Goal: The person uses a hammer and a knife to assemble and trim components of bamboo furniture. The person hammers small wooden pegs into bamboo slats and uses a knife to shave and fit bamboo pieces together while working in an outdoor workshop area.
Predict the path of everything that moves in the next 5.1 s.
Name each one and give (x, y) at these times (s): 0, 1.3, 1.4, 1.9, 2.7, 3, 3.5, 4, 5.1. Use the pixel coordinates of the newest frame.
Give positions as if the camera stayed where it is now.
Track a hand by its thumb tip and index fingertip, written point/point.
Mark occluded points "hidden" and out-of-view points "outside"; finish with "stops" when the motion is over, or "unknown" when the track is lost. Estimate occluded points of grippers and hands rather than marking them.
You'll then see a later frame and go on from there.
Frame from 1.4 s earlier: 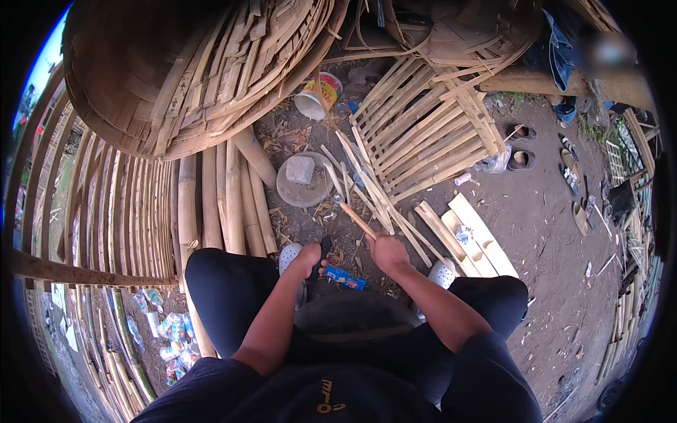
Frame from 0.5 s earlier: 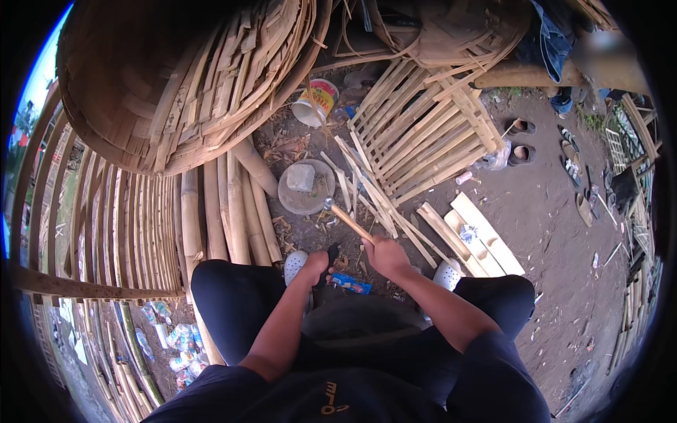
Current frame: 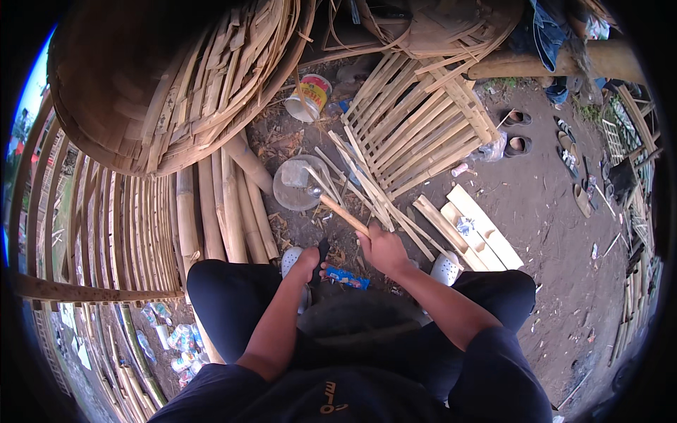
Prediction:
wooden-handled hammer: (340, 210) (339, 204) (354, 211) (362, 223) (361, 224) (350, 207) (362, 224) (394, 193) (399, 197)
partly split bamboo piece: (327, 186) (329, 186) (335, 183) (338, 187) (339, 187) (323, 185) (339, 189) (322, 185) (357, 190)
left hand: (321, 250)/(327, 258) (323, 253)/(328, 259) (327, 252)/(332, 259) (326, 251)/(332, 258) (324, 249)/(330, 256) (322, 250)/(327, 256) (326, 250)/(331, 258) (343, 252)/(341, 254) (335, 250)/(326, 261)
right hand: (362, 236)/(374, 238) (360, 230)/(372, 233) (368, 237)/(379, 239) (372, 241)/(383, 244) (368, 240)/(378, 241) (364, 233)/(375, 238) (372, 238)/(381, 242) (403, 211)/(411, 227) (411, 217)/(418, 239)

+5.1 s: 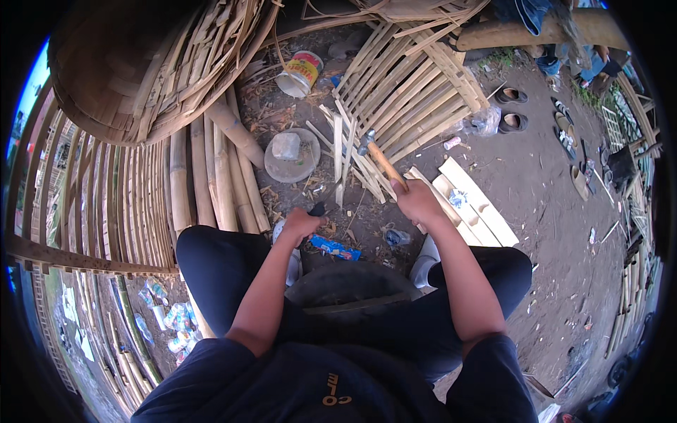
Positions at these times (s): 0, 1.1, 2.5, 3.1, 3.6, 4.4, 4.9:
wooden-handled hammer: (383, 162) (357, 168) (347, 183) (345, 186) (348, 196) stops
partly split bamboo piece: (343, 159) (353, 156) (325, 143) (344, 149) (340, 149) (334, 143) (328, 146)
right hand: (395, 181)/(404, 205) (384, 195)/(393, 199) (356, 205)/(364, 211) (355, 208)/(363, 213) (356, 214)/(364, 221) (351, 205)/(364, 224) (352, 203)/(364, 222)

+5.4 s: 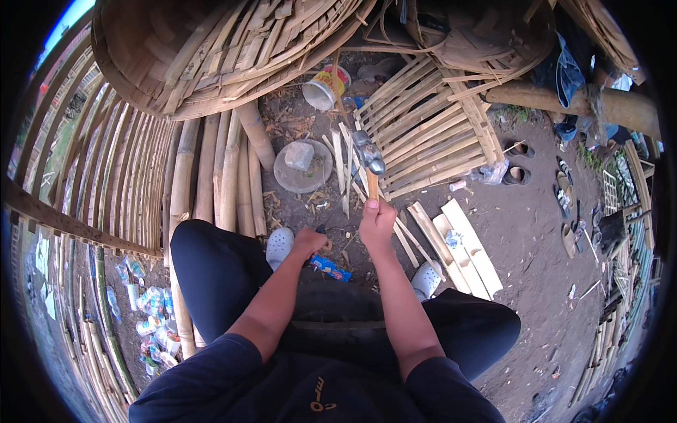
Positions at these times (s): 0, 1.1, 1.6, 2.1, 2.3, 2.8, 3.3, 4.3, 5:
wooden-handled hammer: (372, 182) (376, 214) (363, 216) (359, 214) (358, 212) (361, 186) (352, 216) (377, 221) (359, 231)
partly split bamboo piece: (344, 170) (358, 171) (356, 170) (358, 169) (350, 168) (344, 172) (338, 174) (341, 183) (343, 191)
right hand: (369, 203)/(365, 215) (365, 224)/(367, 236) (365, 230)/(368, 249) (363, 231)/(366, 245) (363, 229)/(367, 249) (361, 208)/(364, 220) (358, 234)/(362, 249) (368, 223)/(369, 223) (361, 243)/(366, 255)

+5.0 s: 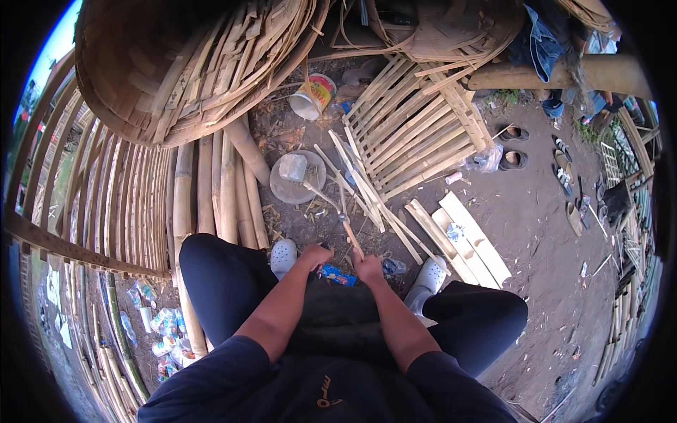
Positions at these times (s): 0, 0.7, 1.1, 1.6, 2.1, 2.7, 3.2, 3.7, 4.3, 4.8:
wooden-handled hammer: (351, 236) (350, 227) (346, 244) (362, 245) (372, 190) (379, 197) (382, 185) (374, 214) (351, 235) (336, 247)
black-handled knife: (324, 246) (321, 247) (327, 256) (324, 246) (337, 248) (331, 256) (325, 244) (319, 247) (307, 262) (307, 268)
partly split bamboo piece: (330, 199) (321, 191) (371, 226) (314, 194) (356, 194) (374, 192) (376, 186) (349, 181) (324, 196) (312, 197)
left hand: (327, 257)/(323, 265) (325, 260)/(322, 266) (327, 260)/(324, 264) (329, 260)/(329, 261) (339, 260)/(333, 266) (330, 271)/(323, 273) (329, 254)/(321, 256) (325, 251)/(312, 260) (308, 272)/(303, 279) (308, 274)/(304, 282)
right hand: (354, 247)/(362, 258) (357, 244)/(363, 257) (356, 254)/(366, 266) (365, 254)/(372, 267) (353, 211)/(365, 207) (369, 216)/(372, 218) (367, 202)/(374, 208) (377, 226)/(376, 245) (358, 246)/(366, 264) (346, 256)/(358, 268)

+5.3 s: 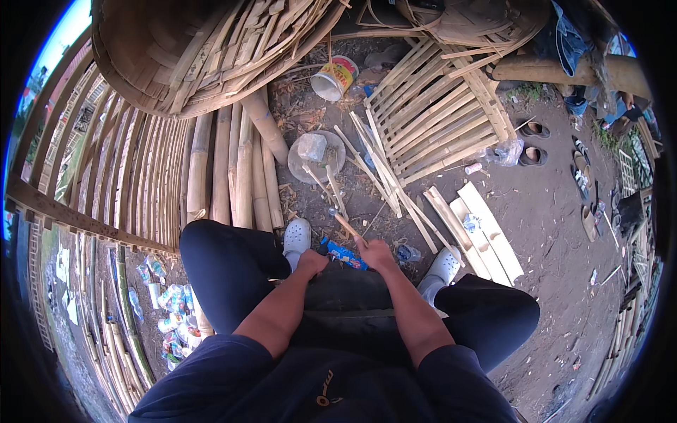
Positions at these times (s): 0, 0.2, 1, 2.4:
wooden-handled hammer: (346, 225) (337, 210) (382, 217) (352, 197)
black-handled knife: (323, 252) (320, 254) (317, 255) (306, 257)
partly split bamboo piece: (329, 189) (325, 183) (317, 198) (293, 220)
left hand: (324, 260)/(317, 265) (322, 260)/(318, 266) (315, 263)/(311, 269) (307, 267)/(301, 268)
right hand: (356, 236)/(365, 247) (347, 227)/(351, 238) (387, 228)/(391, 244) (359, 211)/(363, 227)

